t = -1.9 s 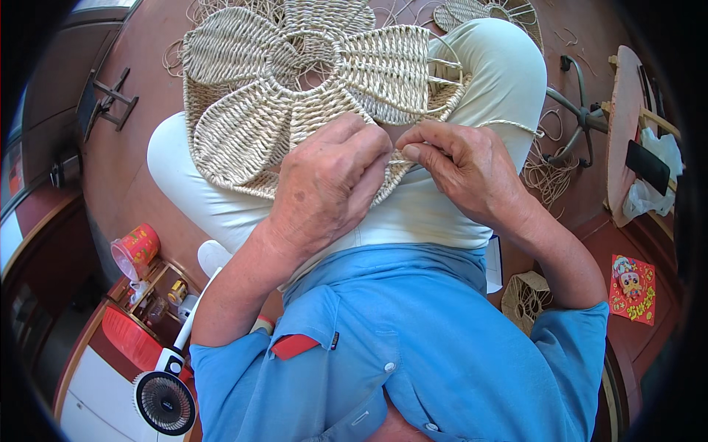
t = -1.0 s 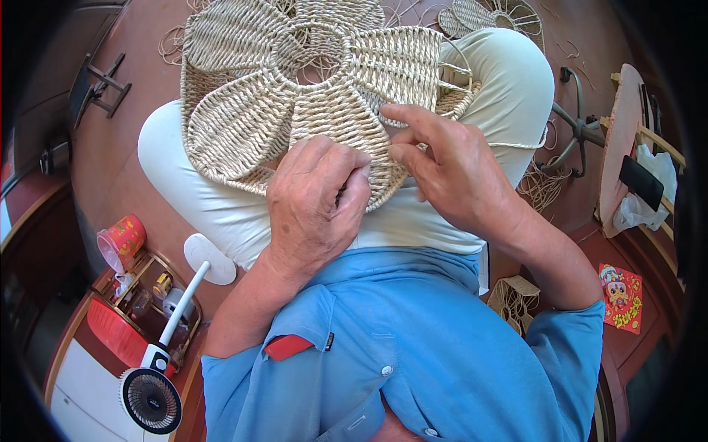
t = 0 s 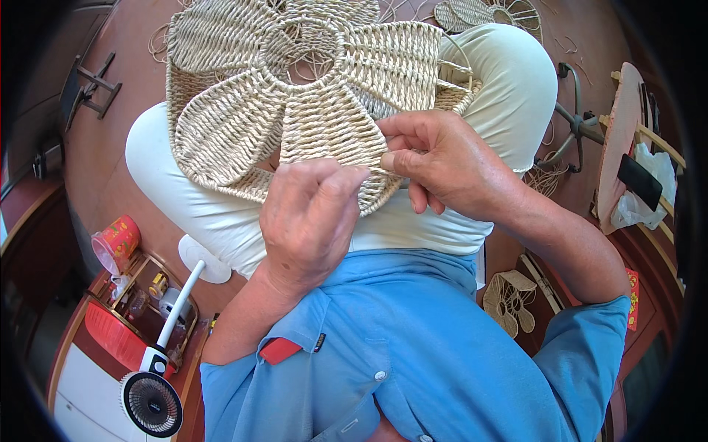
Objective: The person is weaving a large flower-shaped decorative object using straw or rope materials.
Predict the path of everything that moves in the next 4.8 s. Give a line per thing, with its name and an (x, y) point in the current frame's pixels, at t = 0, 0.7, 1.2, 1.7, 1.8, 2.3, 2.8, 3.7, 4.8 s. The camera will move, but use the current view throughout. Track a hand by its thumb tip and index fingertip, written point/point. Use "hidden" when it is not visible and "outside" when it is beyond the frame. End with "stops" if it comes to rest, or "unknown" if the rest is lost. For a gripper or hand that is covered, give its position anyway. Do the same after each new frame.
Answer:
large woven flower-shaped basket: (304, 86) (305, 83) (306, 82) (304, 84) (306, 85) (304, 85) (309, 83) (320, 78) (317, 95)
long strand of straw rope: (520, 171) (517, 172) (519, 172) (414, 151) (415, 152) hidden hidden hidden hidden
left hand: (347, 187)/(360, 168) (342, 208)/(371, 166) (351, 205)/(369, 168) (325, 191)/(346, 162) (304, 186)/(329, 161) (354, 183)/(357, 166) (344, 178)/(348, 164) (208, 219)/(209, 214) (361, 174)/(363, 168)
right hand: (387, 159)/(371, 139) (390, 160)/(369, 145) (397, 161)/(378, 149) (386, 159)/(376, 153) (385, 159)/(375, 152) (396, 168)/(382, 144) (405, 156)/(403, 134) (425, 140)/(418, 134) (425, 151)/(428, 146)

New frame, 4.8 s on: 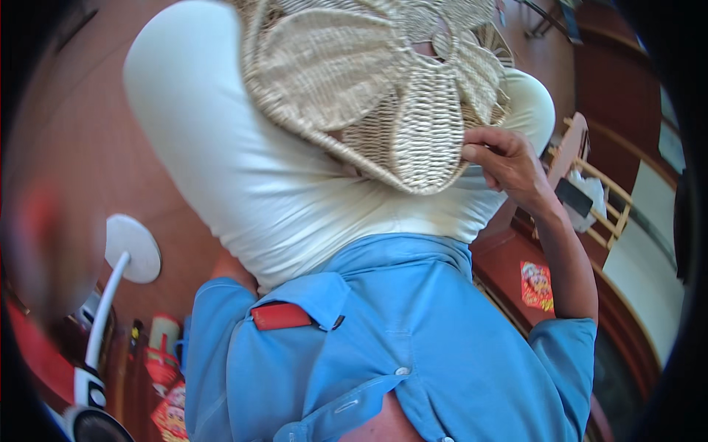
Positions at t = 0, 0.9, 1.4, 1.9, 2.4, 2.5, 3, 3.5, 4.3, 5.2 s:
large woven flower-shaped basket: (398, 72) (399, 62) (410, 55) (410, 55) (410, 55) (410, 55) (410, 55) (410, 55) (403, 48) (449, 15)
orange-handled scissors: hidden hidden (155, 125) (396, 153) (412, 148) (410, 148) (388, 136) hidden hidden hidden
long strand of straw rope: hidden (426, 160) (403, 148) (391, 147) (386, 146) (387, 145) (404, 132) (495, 57) hidden (514, 238)
left hand: (325, 167)/(327, 161) (119, 158)/(123, 145) (182, 115)/(185, 77) (368, 151)/(378, 133) (391, 137)/(392, 142) (387, 138)/(387, 146) (363, 137)/(370, 117) (118, 157)/(123, 151) (125, 125)/(139, 123) outside
right hand: (465, 149)/(458, 146) (459, 154)/(460, 151) (460, 155)/(461, 149) (460, 160)/(468, 146) (461, 163)/(466, 147) (461, 163)/(466, 148) (474, 155)/(478, 141) (522, 75)/(517, 63) (445, 42)/(438, 50) (463, 70)/(435, 70)

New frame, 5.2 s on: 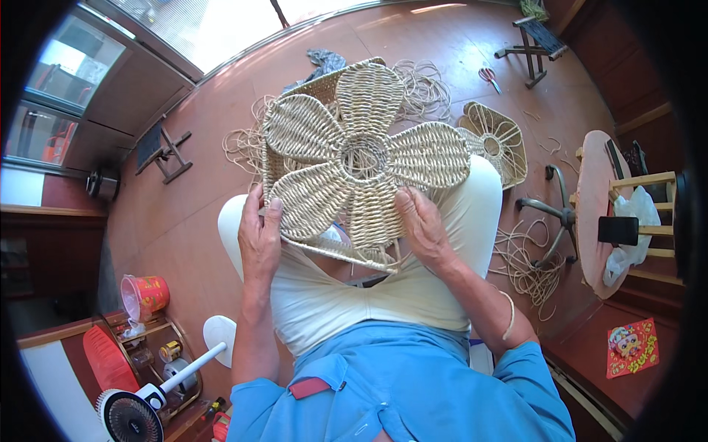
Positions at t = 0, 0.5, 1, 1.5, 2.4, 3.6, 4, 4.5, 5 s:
large woven flower-shaped basket: (360, 166) (359, 211) (360, 210) (354, 203) stops
long strand of straw rope: (510, 315) (491, 302) (472, 289) (453, 276) (392, 276) (362, 343) (366, 329) (401, 275) (272, 154)
left hand: (274, 198)/(269, 183) (265, 213)/(262, 203) (271, 205)/(268, 203) (438, 311)/(442, 261) (225, 288)/(219, 286) (345, 344)/(325, 346) (335, 331)/(321, 338) (281, 292)/(271, 302) (193, 196)/(204, 202)
right hand: (399, 193)/(391, 201) (388, 245)/(375, 239) (396, 227)/(380, 227) (430, 246)/(393, 215) (395, 288)/(374, 291) (373, 346)/(361, 338) (394, 325)/(384, 333) (491, 265)/(474, 277) (481, 230)/(476, 233)

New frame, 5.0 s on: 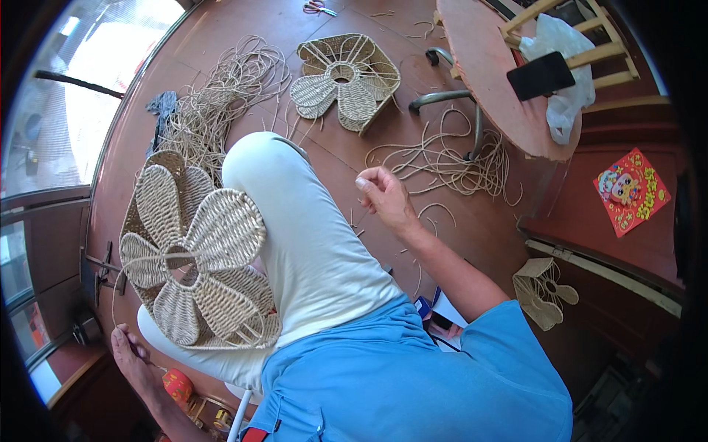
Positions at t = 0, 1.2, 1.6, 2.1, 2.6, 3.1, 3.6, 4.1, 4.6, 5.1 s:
large woven flower-shaped basket: (194, 263) (191, 249) (198, 251) (200, 250) (203, 259) (203, 263) (201, 262) (195, 268) stops
long strand of straw rope: (124, 271) (152, 233) hidden hidden hidden hidden hidden (228, 271) (240, 325) hidden
left hand: (116, 329)/(125, 327) (133, 296)/(145, 302) (133, 301)/(140, 296) (132, 298)/(142, 295) (132, 289)/(144, 289) (131, 281)/(142, 282) (120, 279)/(130, 275) (209, 338)/(209, 329) (226, 361)/(229, 353) (135, 353)/(145, 350)
right hand: (358, 178)/(359, 182) (406, 109)/(404, 115) (320, 138)/(319, 131) (336, 164)/(326, 151) (367, 167)/(365, 151) (367, 139)/(359, 144) (394, 158)/(382, 160) (389, 157)/(383, 155) (372, 194)/(370, 180) (454, 212)/(449, 209)

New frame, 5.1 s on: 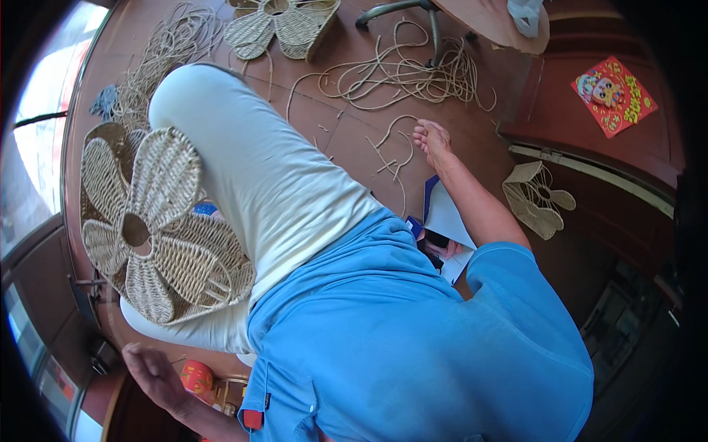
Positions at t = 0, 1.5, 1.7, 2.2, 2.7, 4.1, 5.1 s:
long strand of straw rope: hidden (99, 297) (233, 260) (203, 298) (239, 319) (217, 301) (251, 358)
left hand: (127, 354)/(135, 347) (119, 359)/(129, 348) (217, 334)/(221, 329) (173, 359)/(180, 359) (241, 327)/(234, 306) (217, 309)/(224, 300) (219, 292)/(233, 291)
right hand: (424, 121)/(417, 120) (334, 161)/(332, 171) (301, 275)/(266, 252) (228, 224)/(232, 249) (232, 303)/(238, 312) (235, 287)/(209, 264) (243, 292)/(213, 262)

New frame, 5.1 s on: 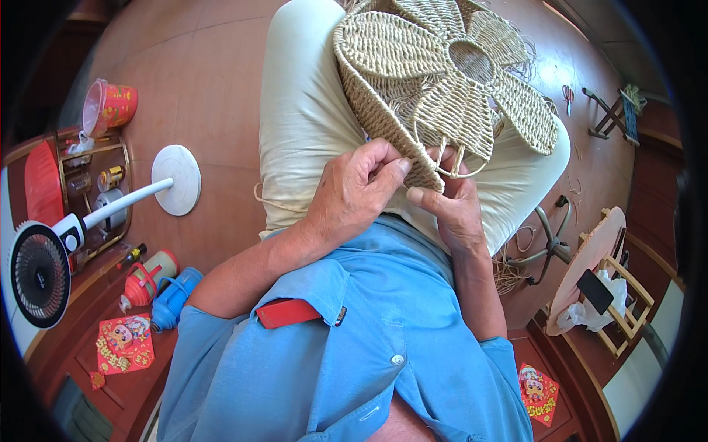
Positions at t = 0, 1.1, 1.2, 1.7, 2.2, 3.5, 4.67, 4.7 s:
large woven flower-shaped basket: (448, 83) (454, 76) (454, 77) (454, 77) (457, 77) (461, 76) (465, 82) (463, 81)
long strand of straw rope: (282, 206) (407, 161) (406, 161) (401, 161) (409, 152) (431, 171) (429, 201) (430, 207)
left hand: (404, 165)/(396, 176) (385, 172)/(405, 159) (380, 173)/(404, 159) (389, 164)/(394, 162) (393, 160)/(399, 150) (431, 161)/(432, 155) (412, 164)/(422, 161) (412, 164)/(421, 161)
right hand: (411, 195)/(422, 151) (426, 167)/(412, 141) (425, 166)/(410, 141) (420, 163)/(405, 142) (417, 150)/(409, 132) (438, 169)/(425, 145) (432, 213)/(433, 207) (431, 218)/(434, 212)

